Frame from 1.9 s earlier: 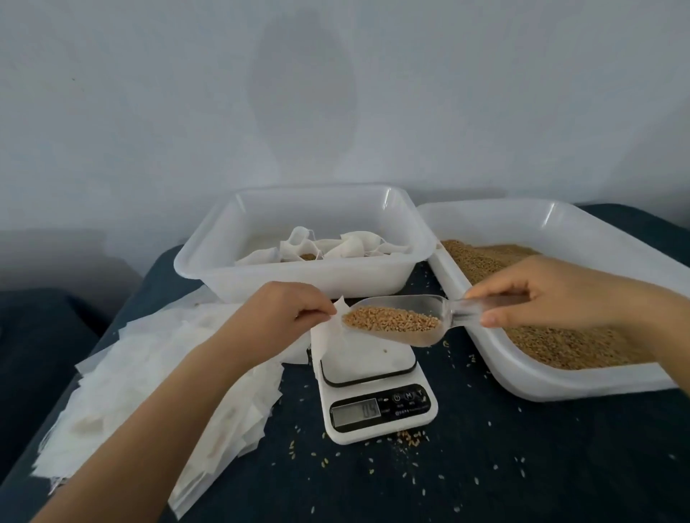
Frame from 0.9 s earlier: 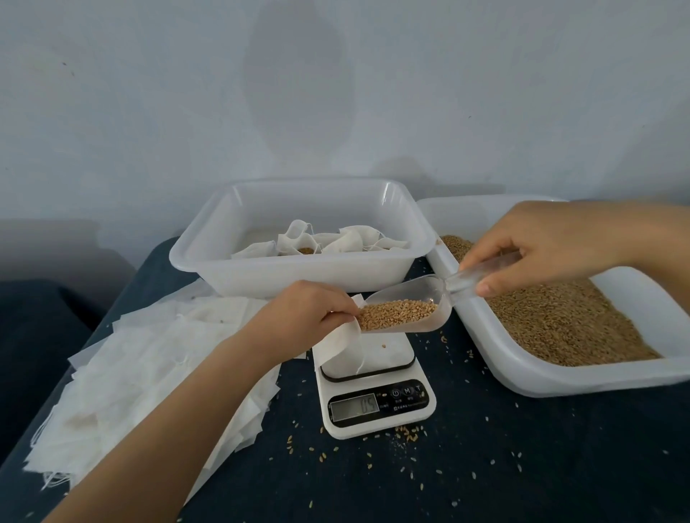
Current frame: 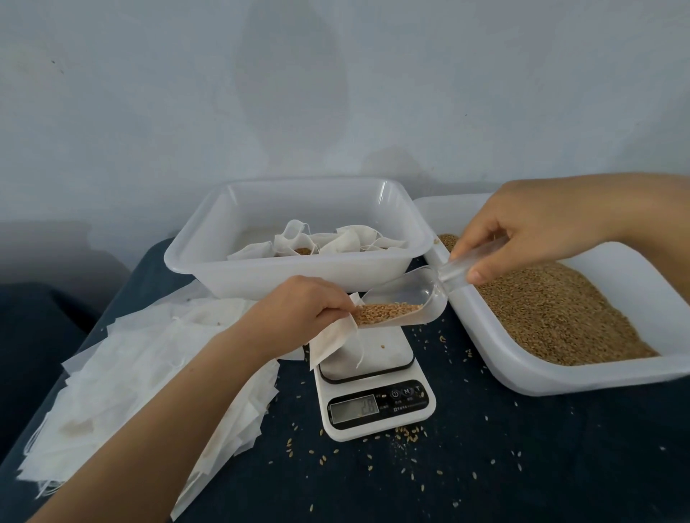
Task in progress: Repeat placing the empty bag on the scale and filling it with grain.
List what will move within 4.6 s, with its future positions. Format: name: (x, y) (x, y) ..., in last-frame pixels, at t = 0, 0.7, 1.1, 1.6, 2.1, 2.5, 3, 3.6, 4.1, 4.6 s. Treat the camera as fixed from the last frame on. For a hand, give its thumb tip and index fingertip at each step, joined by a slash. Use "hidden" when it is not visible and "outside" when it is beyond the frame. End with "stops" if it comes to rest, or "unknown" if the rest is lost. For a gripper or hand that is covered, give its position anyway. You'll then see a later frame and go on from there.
clear plastic scoop: (429, 289) (425, 299) (432, 284) (454, 271) (461, 276) (454, 281) (457, 283) (477, 282) (461, 295) (436, 268)
small white drawstring bag: (334, 336) (323, 325) (327, 324) (370, 340) (373, 338) (370, 337) (370, 337) (370, 339) (357, 327) (350, 330)
left hand: (346, 308)/(357, 306) (320, 298)/(332, 292) (328, 296)/(340, 292) (386, 309)/(393, 306) (386, 303)/(394, 280) (362, 308)/(362, 291) (367, 313)/(371, 293) (390, 308)/(396, 306) (364, 301)/(371, 299) (359, 298)/(368, 295)
right hand: (462, 277)/(442, 276) (466, 308)/(436, 288) (479, 297)/(449, 279) (508, 288)/(477, 263) (514, 293)/(484, 268) (509, 300)/(479, 274) (508, 304)/(476, 279) (538, 300)/(504, 276) (516, 301)/(475, 282) (468, 257)/(460, 249)

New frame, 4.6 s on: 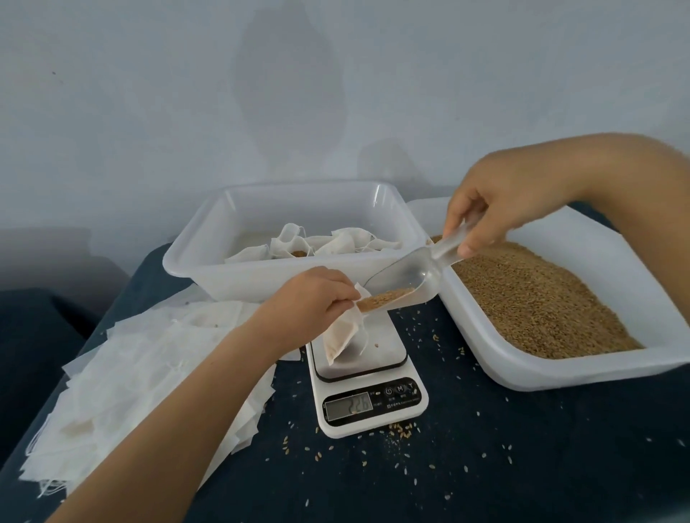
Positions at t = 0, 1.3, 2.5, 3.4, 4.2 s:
clear plastic scoop: (425, 266) (494, 253) (493, 295) stops
small white drawstring bag: (344, 329) (358, 330) (360, 330) (357, 330) (355, 246)
left hand: (352, 297)/(361, 294) (369, 299)/(372, 297) (301, 349)/(296, 357) (297, 342)/(301, 367) (301, 347)/(302, 373)
right hand: (454, 255)/(447, 248) (510, 257)/(520, 268) (419, 331)/(430, 360) (387, 309)/(390, 320) (346, 220)/(325, 200)

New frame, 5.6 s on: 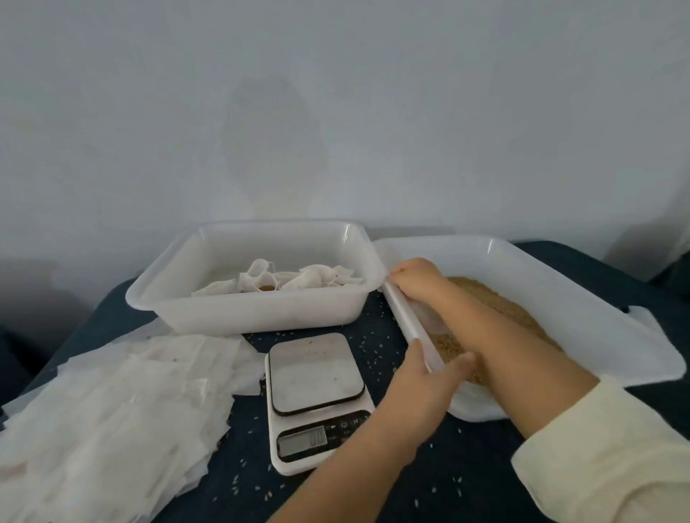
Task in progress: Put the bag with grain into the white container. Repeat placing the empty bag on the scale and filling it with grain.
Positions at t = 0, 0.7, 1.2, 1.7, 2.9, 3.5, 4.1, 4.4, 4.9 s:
clear plastic scoop: (436, 325) (436, 325) (450, 331) (534, 298) (501, 304) (469, 328) (493, 329) (490, 326) (487, 329)
small white drawstring bag: hidden hidden hidden hidden hidden hidden hidden (177, 438) (171, 405)
left hand: (476, 353)/(439, 334) (473, 369)/(450, 346) (411, 380)/(395, 342) (251, 355)/(254, 336) (232, 380)/(235, 364) (232, 382)/(237, 365) (208, 399)/(210, 384) (203, 417)/(186, 393) (193, 357)/(192, 370)
right hand: (394, 276)/(395, 286) (443, 301)/(471, 295) (450, 337)/(470, 326) (562, 297)/(561, 304) (519, 314)/(520, 324) (484, 336)/(491, 334) (491, 339)/(506, 350) (485, 329)/(506, 342) (408, 285)/(408, 264)

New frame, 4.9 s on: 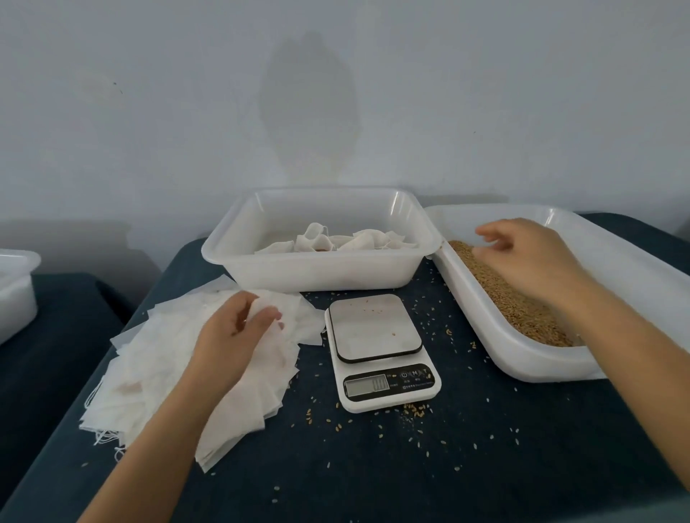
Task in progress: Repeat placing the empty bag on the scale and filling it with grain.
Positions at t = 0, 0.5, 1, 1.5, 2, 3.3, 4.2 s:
clear plastic scoop: (552, 293) (554, 294) (554, 294) (554, 294) (554, 294) (549, 271) (533, 275)
small white drawstring bag: (257, 343) (360, 339) (373, 341) (369, 341) (364, 329) (375, 324) (369, 320)
left hand: (273, 303)/(272, 315) (349, 303)/(339, 313) (350, 330)/(355, 321) (358, 313)/(370, 316) (362, 317)/(362, 310) (372, 313)/(374, 309) (366, 306)/(367, 301)
right hand: (473, 246)/(471, 227) (354, 312)/(346, 308) (366, 312)/(363, 310) (375, 319)/(359, 305) (374, 300)/(359, 301) (558, 270)/(573, 287) (537, 276)/(546, 295)

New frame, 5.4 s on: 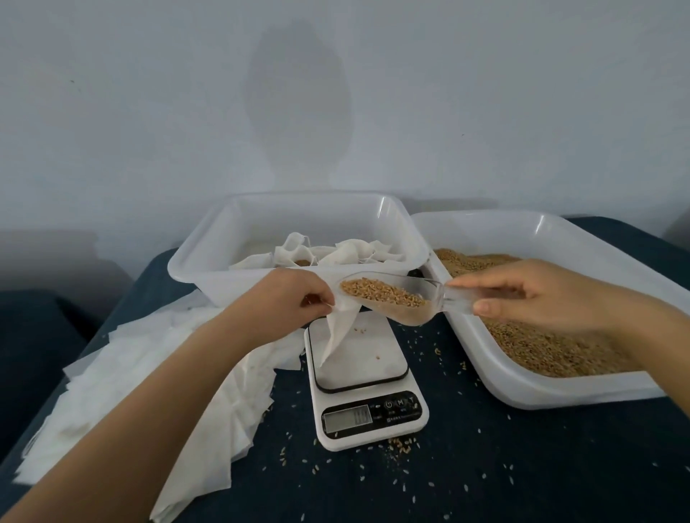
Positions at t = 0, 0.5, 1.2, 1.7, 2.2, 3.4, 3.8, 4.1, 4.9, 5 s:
clear plastic scoop: (428, 298) (439, 311) (436, 293) (435, 289) (435, 289) (443, 314) (488, 267) (507, 304) (498, 311) (498, 311)
small white drawstring bag: (337, 326) (327, 340) (332, 342) (336, 344) (336, 344) (334, 340) (346, 334) (355, 336) (366, 337) (366, 337)
left hand: (328, 307)/(332, 307) (341, 317)/(344, 318) (349, 318)/(354, 316) (354, 319)/(359, 317) (353, 320)/(358, 317) (338, 308)/(343, 310) (341, 302)/(342, 308) (357, 294)/(358, 302) (319, 330)/(321, 308) (312, 342)/(313, 326)
right hand: (470, 310)/(437, 283) (473, 318)/(449, 301) (470, 294)/(436, 282) (478, 284)/(435, 280) (469, 282)/(438, 275) (493, 321)/(459, 298) (513, 284)/(498, 262) (504, 298)/(516, 306) (411, 345)/(423, 375) (399, 335)/(404, 366)

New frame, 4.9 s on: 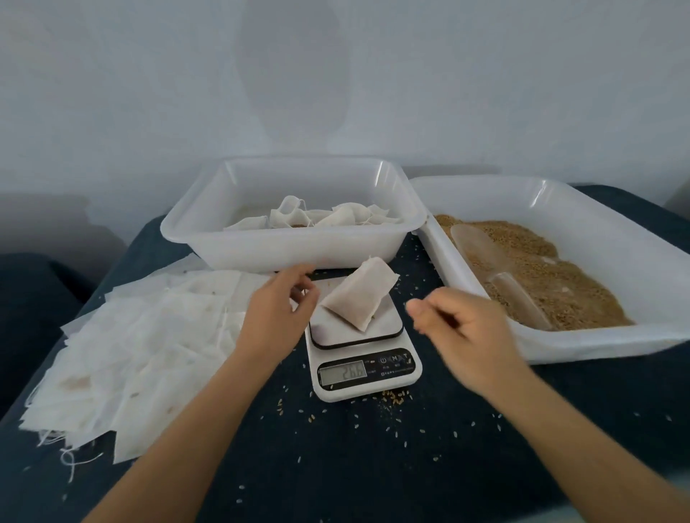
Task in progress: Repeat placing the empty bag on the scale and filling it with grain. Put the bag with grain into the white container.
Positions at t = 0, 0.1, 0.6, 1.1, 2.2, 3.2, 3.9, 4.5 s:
small white drawstring bag: (361, 293) (361, 293) (361, 293) (357, 297) (247, 181) hidden hidden hidden
small white drawstring bag: hidden hidden hidden hidden hidden (194, 405) (279, 374) (338, 329)
left hand: (314, 289)/(316, 267) (307, 301)/(309, 286) (299, 305)/(297, 328) (288, 305)/(294, 301) (301, 313)/(303, 312) (215, 379)/(207, 337) (277, 336)/(267, 312) (324, 337)/(329, 308)
right hand: (405, 297)/(416, 329) (394, 292)/(398, 322) (400, 304)/(397, 297) (366, 264)/(378, 275) (264, 166)/(258, 170) (273, 312)/(263, 312) (285, 353)/(302, 356) (327, 315)/(327, 327)

